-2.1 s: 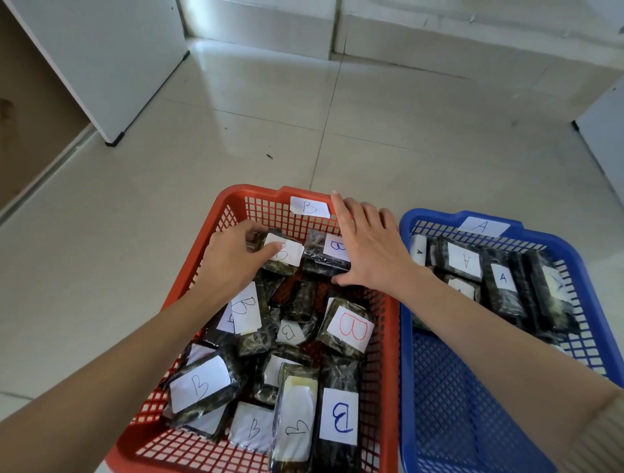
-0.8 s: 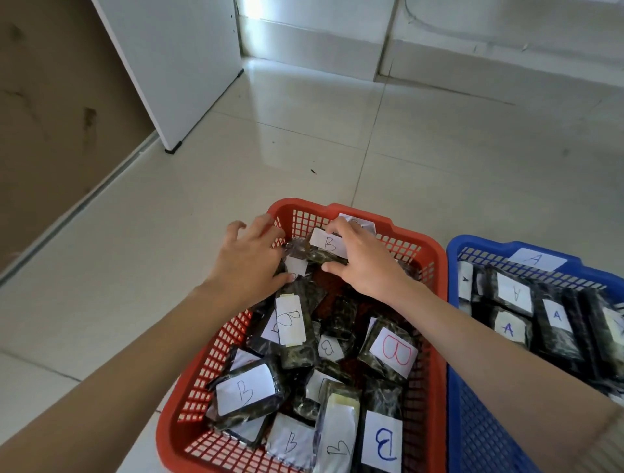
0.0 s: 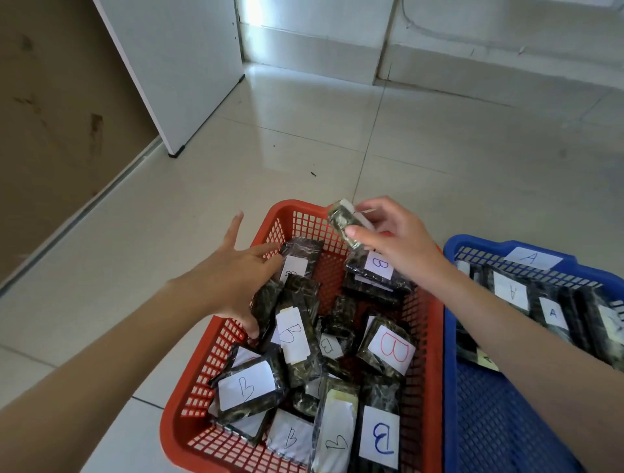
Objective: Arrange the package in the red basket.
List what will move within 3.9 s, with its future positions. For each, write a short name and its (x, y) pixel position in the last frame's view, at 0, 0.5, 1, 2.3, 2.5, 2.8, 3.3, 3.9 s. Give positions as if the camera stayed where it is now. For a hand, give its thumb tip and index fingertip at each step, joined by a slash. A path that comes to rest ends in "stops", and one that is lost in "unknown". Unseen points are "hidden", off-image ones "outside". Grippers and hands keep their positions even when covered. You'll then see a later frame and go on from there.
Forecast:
small olive package labeled B: (348, 223) (369, 231) (371, 231) (378, 255) (367, 245) (329, 258) (328, 265) (331, 252)
small dark package labeled B: (265, 300) (287, 255) (333, 265) (331, 274) (329, 280) stops
left hand: (268, 332)/(285, 255) (303, 253)/(295, 227) (358, 242)/(334, 231) (327, 258)/(323, 235) (316, 240)/(315, 226) (277, 235)/(265, 203) (270, 238)/(264, 201) (280, 238)/(283, 215)
right hand: (345, 229)/(351, 209) (369, 243)/(371, 219) (370, 242)/(377, 220) (376, 270)/(380, 244) (357, 256)/(362, 227) (309, 264)/(310, 232) (327, 281)/(310, 240) (320, 265)/(328, 233)

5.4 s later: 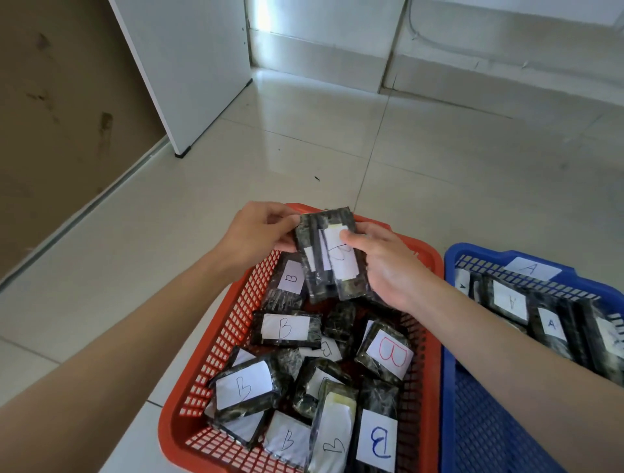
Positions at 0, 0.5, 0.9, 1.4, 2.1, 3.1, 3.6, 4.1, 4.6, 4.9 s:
small olive package labeled B: hidden (338, 262) hidden hidden hidden (306, 260) (324, 254) stops
dark plastic-wrapped package labeled B: (289, 281) (289, 281) (289, 281) (289, 281) (289, 281) (289, 281) (279, 285) (261, 291) (271, 271) (282, 299)
stack of flat black packages labeled B: (331, 255) (384, 233) (383, 257) (381, 259) stops
left hand: (298, 218)/(307, 220) (359, 217)/(365, 216) (360, 241)/(370, 248) (372, 249)/(362, 252) (368, 267)/(366, 251) (260, 232)/(255, 219) (257, 239)/(259, 236) stops
right hand: (338, 234)/(335, 229) (364, 249)/(386, 194) (373, 277)/(380, 220) (372, 278)/(378, 228) (380, 274)/(383, 253) (292, 281)/(299, 253) (256, 291)/(284, 267) (253, 321)/(263, 275) (284, 290)/(293, 269) (321, 265)/(312, 242)

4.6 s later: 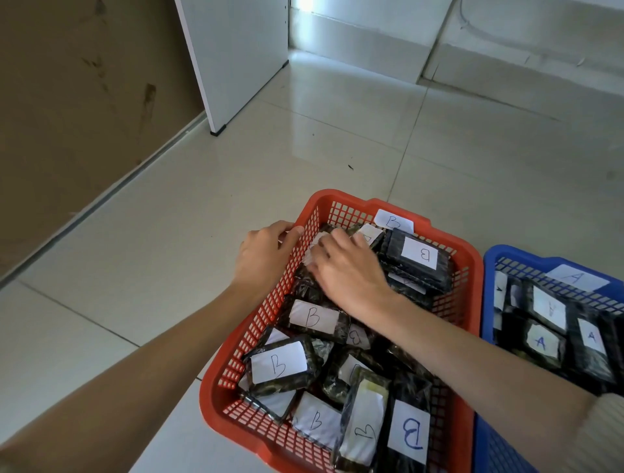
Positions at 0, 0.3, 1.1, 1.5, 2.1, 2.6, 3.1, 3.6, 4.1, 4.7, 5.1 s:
dark plastic-wrapped package labeled B: (312, 256) (320, 283) stops
narrow black package labeled B: (315, 318) (315, 318) (338, 269) (316, 261) (322, 250) (326, 248) stops
thick dark package labeled B: (281, 364) (281, 364) (281, 364) (281, 364) (281, 364) (281, 367) (301, 297) (342, 271) (360, 317) hidden hidden
flat gray package labeled B: (356, 336) (356, 336) (356, 336) (356, 336) (356, 336) (334, 340) (358, 285) (385, 270) (426, 242) (440, 257) (445, 263)
left hand: (300, 223)/(296, 221) (301, 223)/(295, 219) (304, 225)/(297, 224) (303, 225)/(297, 223) (306, 226)/(298, 212) (306, 393)/(295, 342) (314, 279)/(317, 273) (341, 253)/(337, 242) (366, 318)/(376, 290) (434, 349)/(410, 306) (417, 360)/(403, 298)
right hand: (317, 276)/(326, 256) (356, 255)/(348, 231) (344, 280)/(340, 263) (302, 291)/(313, 257) (311, 288)/(309, 258) (332, 337)/(330, 318) (365, 271)/(357, 269) (394, 253)/(389, 259) (436, 228)/(431, 232) (450, 239)/(450, 244) (453, 244)/(452, 252)

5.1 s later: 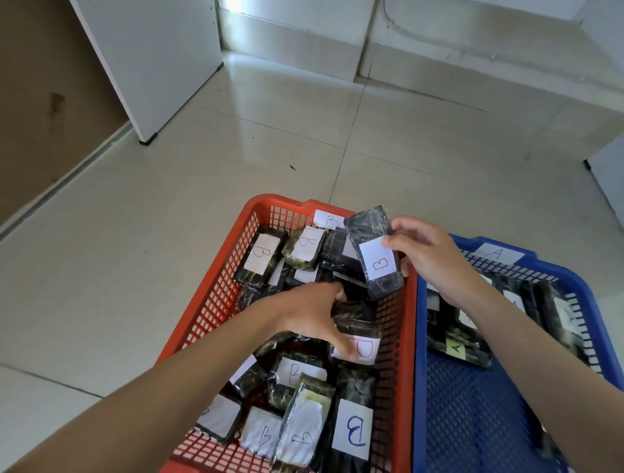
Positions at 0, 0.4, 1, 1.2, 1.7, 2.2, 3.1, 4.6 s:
flat gray package labeled B: (375, 255) (345, 288) (325, 315) stops
olive package with red B label: (356, 342) (281, 338) (267, 341) (269, 339) (291, 279) (318, 267) (368, 297) hidden
small black package with white label: (304, 329) (304, 329) (304, 329) (304, 329) (304, 329) (304, 329) hidden (313, 297)
left hand: (358, 352)/(347, 293) (276, 346)/(286, 310) (264, 347)/(278, 310) (265, 345)/(278, 310) (300, 282)/(292, 270) (294, 265)/(303, 266) (357, 284)/(351, 290) (304, 278)/(303, 286)
right hand: (383, 236)/(381, 243) (342, 275)/(340, 276) (319, 321)/(314, 289) (322, 325)/(312, 283) (306, 275)/(302, 251) (312, 272)/(320, 252) (349, 317)/(352, 268) (313, 303)/(312, 271)

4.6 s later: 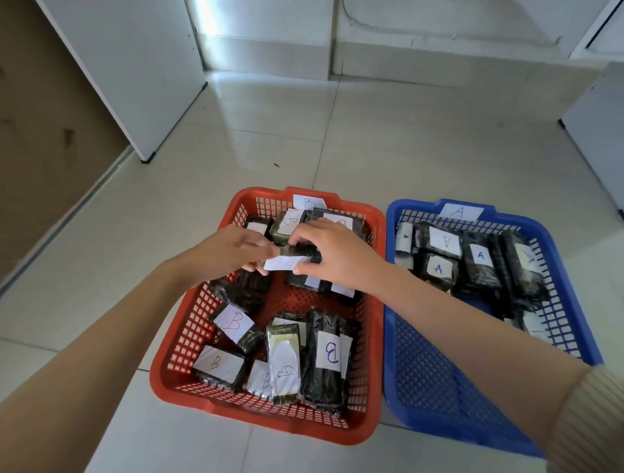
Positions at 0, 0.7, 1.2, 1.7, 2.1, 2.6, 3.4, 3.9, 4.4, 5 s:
thick dark package labeled B: (234, 294) (232, 293) (203, 245) (183, 223) (187, 233) (228, 242) (278, 276) (277, 274) (263, 291) (263, 291)
small black package with white label: (289, 259) (279, 253) (272, 266) (249, 227) (247, 221) (253, 220) stops
black package with red B label: (237, 326) (237, 326) (237, 326) (237, 326) (237, 326) (237, 326) (237, 326) (237, 326) (237, 321) (238, 286)
long package with yellow-edged B label: (284, 364) (284, 364) (284, 364) (284, 364) (284, 364) (284, 364) (284, 364) (284, 364) (283, 363) (277, 335)
left hand: (281, 247)/(283, 255) (233, 290)/(242, 276) (200, 230)/(197, 228) (178, 218)/(179, 221) (189, 231)/(188, 233) (232, 232)/(230, 233) (213, 246)/(212, 224) (216, 249)/(215, 227) (224, 316)/(243, 291) (235, 293)/(237, 258)
right hand: (293, 267)/(290, 243) (282, 264)/(285, 242) (275, 273)/(270, 267) (255, 230)/(253, 222) (247, 228)/(254, 217) (258, 258)/(242, 211) (288, 278)/(290, 257) (288, 279)/(294, 254) (258, 344)/(260, 325) (288, 327)/(279, 311)

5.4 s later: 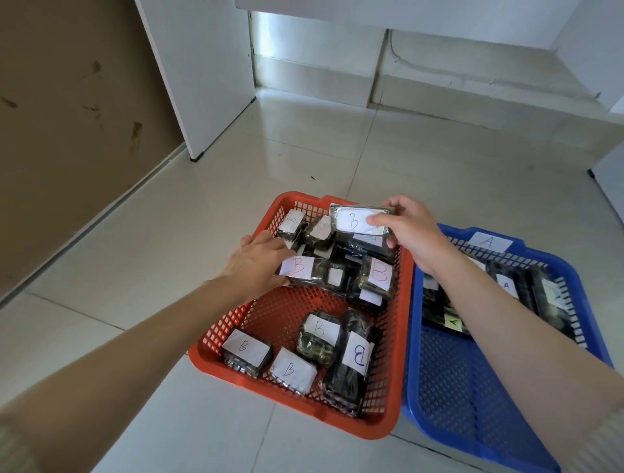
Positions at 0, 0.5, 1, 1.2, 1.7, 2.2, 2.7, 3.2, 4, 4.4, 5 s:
black package with red B label: (302, 268) (338, 265) (340, 260) (339, 261) (327, 266) (340, 255) (343, 254) (345, 254) (335, 257) stops
long package with yellow-edged B label: (361, 219) (370, 231) (373, 232) (365, 233) (328, 234) (362, 230) (363, 225) (364, 227) (331, 239) (280, 288) (285, 293)
left hand: (294, 276)/(301, 245) (313, 261)/(336, 237) (309, 284)/(335, 257) (319, 268)/(331, 251) (291, 267)/(284, 247) (335, 265)/(342, 237) (333, 286)/(341, 245) (329, 278)/(342, 244) (286, 247)/(284, 224) (260, 237)/(257, 229) (260, 236)/(257, 226)
right hand: (367, 220)/(378, 212) (378, 232)/(391, 224) (382, 235)/(385, 220) (377, 219)/(377, 221) (332, 242)/(337, 230) (367, 235)/(374, 224) (367, 230)/(373, 220) (368, 235)/(374, 223) (336, 247)/(341, 234) (280, 296)/(286, 284) (289, 283)/(283, 271)

